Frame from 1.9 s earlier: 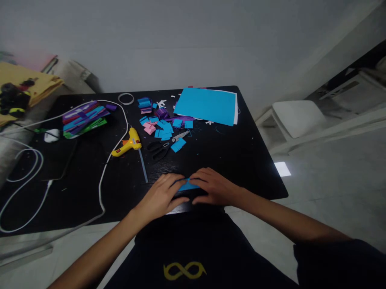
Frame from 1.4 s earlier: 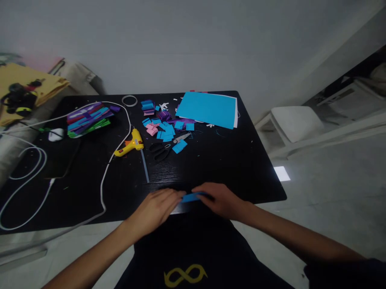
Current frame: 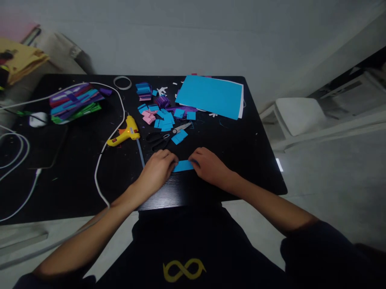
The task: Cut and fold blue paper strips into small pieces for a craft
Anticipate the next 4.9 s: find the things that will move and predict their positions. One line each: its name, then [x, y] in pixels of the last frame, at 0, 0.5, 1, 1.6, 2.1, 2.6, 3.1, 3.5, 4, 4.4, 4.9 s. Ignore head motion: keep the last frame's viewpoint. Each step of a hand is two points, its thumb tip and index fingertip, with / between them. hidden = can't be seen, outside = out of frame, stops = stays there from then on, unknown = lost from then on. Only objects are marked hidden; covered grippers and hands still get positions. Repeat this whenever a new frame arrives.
left hand: [175, 162]/[178, 163] [174, 161]/[176, 164] [175, 169]/[183, 165] [179, 176]/[185, 165] [183, 175]/[185, 165] [187, 182]/[191, 168] [183, 181]/[185, 170] stops
right hand: [192, 162]/[189, 162] [191, 159]/[189, 162] [192, 160]/[188, 163] [198, 170]/[188, 166] [216, 175]/[207, 167] [214, 175]/[209, 167] [213, 174]/[208, 165] [189, 186]/[186, 170] [198, 184]/[195, 168] [205, 183]/[203, 166] [186, 182]/[184, 163]

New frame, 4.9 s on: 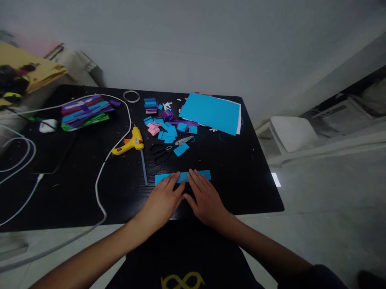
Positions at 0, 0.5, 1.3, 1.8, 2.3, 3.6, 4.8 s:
left hand: [182, 193]/[186, 181] [162, 196]/[164, 185] [155, 195]/[157, 186] [172, 187]/[175, 183] [172, 187]/[175, 183] [176, 180]/[173, 184] [165, 158]/[166, 160]
right hand: [185, 194]/[185, 175] [186, 194]/[186, 174] [185, 195]/[185, 173] [176, 183]/[177, 185] [194, 179]/[194, 183] [193, 176]/[193, 178] [187, 187]/[185, 183]

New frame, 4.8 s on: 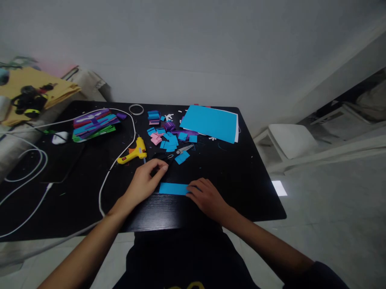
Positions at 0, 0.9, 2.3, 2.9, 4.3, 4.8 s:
long blue paper strip: [183, 189] [194, 183] [183, 179] [182, 184] [186, 188] [184, 186]
left hand: [167, 166]/[168, 168] [170, 149]/[171, 153] [186, 168]/[178, 173] [184, 160]/[181, 165] [188, 163]/[182, 169] [185, 159]/[182, 167]
right hand: [188, 195]/[186, 191] [200, 181]/[199, 184] [189, 157]/[191, 160] [188, 159]/[191, 164] [181, 173]/[187, 165] [184, 167]/[188, 162]

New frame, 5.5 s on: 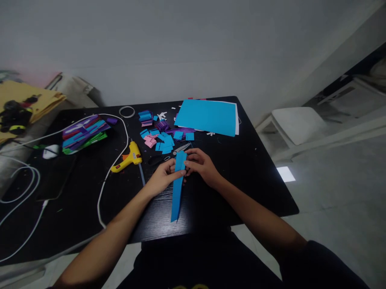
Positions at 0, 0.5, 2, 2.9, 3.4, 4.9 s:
long blue paper strip: [178, 187] [172, 190] [165, 191] [162, 195] stops
left hand: [187, 172]/[185, 166] [187, 173]/[184, 171] [183, 166]/[180, 169] stops
right hand: [184, 163]/[186, 154] [186, 158]/[187, 157] [182, 166]/[184, 162] [181, 169]/[181, 164] stops

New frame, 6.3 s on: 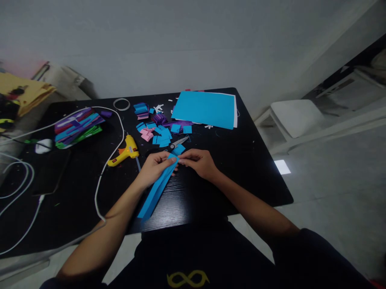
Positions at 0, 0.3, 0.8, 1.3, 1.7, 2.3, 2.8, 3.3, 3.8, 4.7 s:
long blue paper strip: [157, 187] [157, 186] [157, 186] [157, 187] [158, 188] [162, 185] [163, 180] [161, 181] [164, 175] [166, 171]
right hand: [178, 162]/[178, 158] [178, 162]/[178, 159] [179, 162]/[178, 159] [179, 162]/[178, 159] [178, 159]/[180, 160] [180, 156]/[182, 158] [183, 151]/[185, 155] [179, 156]/[183, 161] [182, 152]/[185, 157] [185, 148]/[188, 154]

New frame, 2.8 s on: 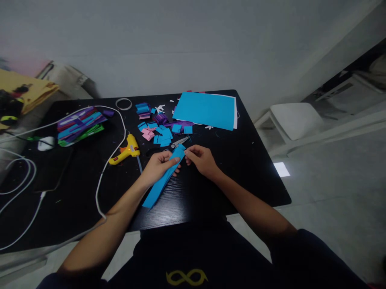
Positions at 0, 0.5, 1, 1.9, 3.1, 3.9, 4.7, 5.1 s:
long blue paper strip: [163, 179] [162, 179] [165, 173] [167, 169] [171, 167] [176, 161] [185, 150] [190, 145]
right hand: [183, 151]/[186, 155] [180, 156]/[183, 161] [183, 151]/[186, 156] [186, 148]/[188, 154] [183, 152]/[187, 158] [181, 154]/[184, 159] [190, 145]/[192, 151] [183, 152]/[186, 158]

